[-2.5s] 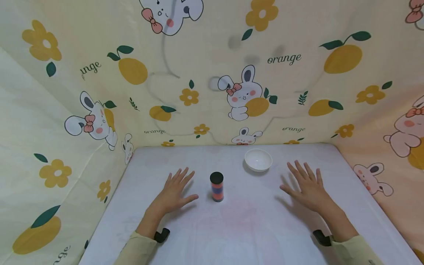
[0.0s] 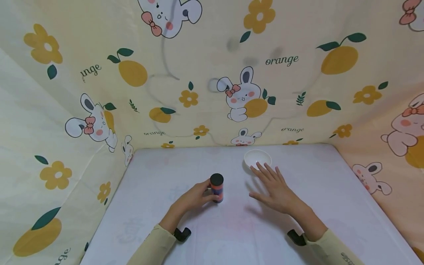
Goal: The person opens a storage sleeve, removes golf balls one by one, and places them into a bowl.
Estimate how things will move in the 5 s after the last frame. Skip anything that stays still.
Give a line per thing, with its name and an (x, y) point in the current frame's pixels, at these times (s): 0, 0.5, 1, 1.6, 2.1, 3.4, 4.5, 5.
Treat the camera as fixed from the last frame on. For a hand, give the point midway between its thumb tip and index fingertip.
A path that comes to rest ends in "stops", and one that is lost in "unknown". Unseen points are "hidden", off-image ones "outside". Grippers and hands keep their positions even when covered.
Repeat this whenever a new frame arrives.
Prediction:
clear plastic sleeve: (217, 191) (219, 190) (217, 192) (220, 193) (222, 195) (224, 198) stops
black round cap: (217, 179) (222, 183) (227, 187) (234, 191) (238, 194) (241, 198) (243, 196) (243, 193)
orange golf ball: (217, 187) (219, 189) (221, 190) (227, 192) (230, 194) (234, 197) stops
orange golf ball: (219, 197) (215, 194) (209, 195) (210, 196) (211, 197) stops
left hand: (223, 191) (223, 194) (222, 194) (224, 196) (225, 197) (229, 201) stops

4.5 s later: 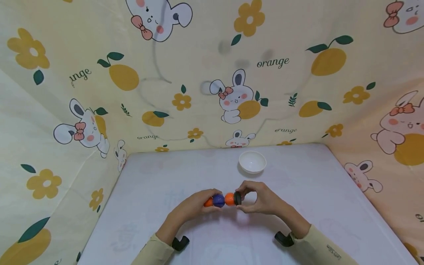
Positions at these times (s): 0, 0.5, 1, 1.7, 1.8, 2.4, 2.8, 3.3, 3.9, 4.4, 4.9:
clear plastic sleeve: (221, 200) (220, 199) (221, 198) (220, 195) (218, 194) (215, 195) stops
black round cap: (238, 198) (238, 195) (238, 195) (239, 192) (241, 189) (246, 189) (252, 192) (255, 196) (257, 201) (260, 202) (260, 205)
orange golf ball: (229, 199) (229, 197) (230, 197) (230, 194) (228, 192) (224, 192) stops
blue golf ball: (219, 200) (218, 199) (219, 198) (218, 195) (216, 194) (213, 195) stops
orange golf ball: (209, 202) (209, 201) (209, 201) (209, 198) (206, 197) (203, 197) (202, 196) stops
left hand: (226, 202) (225, 201) (226, 200) (225, 198) (224, 197) (219, 197) (217, 196) (217, 196) (217, 195) stops
right hand: (241, 201) (242, 200) (243, 199) (243, 194) (244, 193) (249, 191) (255, 194) (259, 198) (261, 201) (263, 204) (259, 195)

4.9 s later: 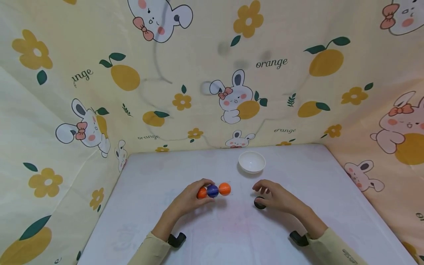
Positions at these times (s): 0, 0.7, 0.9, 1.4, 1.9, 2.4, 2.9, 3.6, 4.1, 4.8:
right hand: (259, 195) (245, 190) (242, 189) (238, 190) stops

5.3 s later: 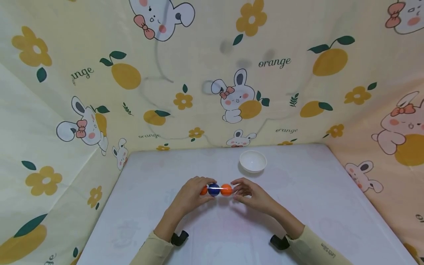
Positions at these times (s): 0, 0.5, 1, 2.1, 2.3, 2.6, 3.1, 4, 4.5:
orange golf ball: (227, 190) (226, 189) (226, 189) (225, 189) (225, 189) (230, 190) (235, 190) (237, 187) (245, 177)
right hand: (236, 191) (236, 191) (236, 191) (235, 190) (235, 191) (235, 191) (236, 191) (239, 188) (246, 179)

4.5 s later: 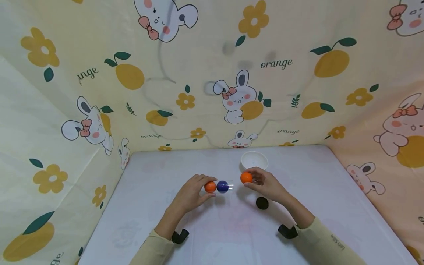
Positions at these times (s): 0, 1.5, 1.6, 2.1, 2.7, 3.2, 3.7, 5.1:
orange golf ball: (246, 177) (261, 165) (257, 165) stops
right hand: (247, 179) (262, 166) (262, 166) (263, 167) (260, 171) (252, 177) (246, 183) (238, 189)

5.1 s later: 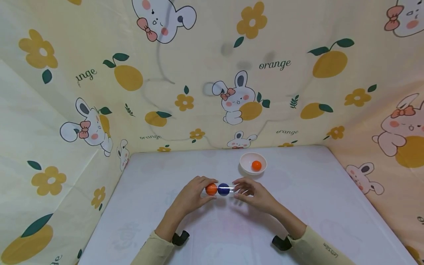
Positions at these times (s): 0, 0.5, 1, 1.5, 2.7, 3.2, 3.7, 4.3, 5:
blue golf ball: (224, 189) (224, 189) (233, 189) (234, 189) (234, 190) (235, 189) (238, 187) (247, 174) (255, 166)
orange golf ball: (211, 189) (212, 189) (221, 189) stops
right hand: (237, 190) (237, 190) (237, 190) (238, 191) (239, 192) (239, 191) (242, 188) (251, 175) (260, 167)

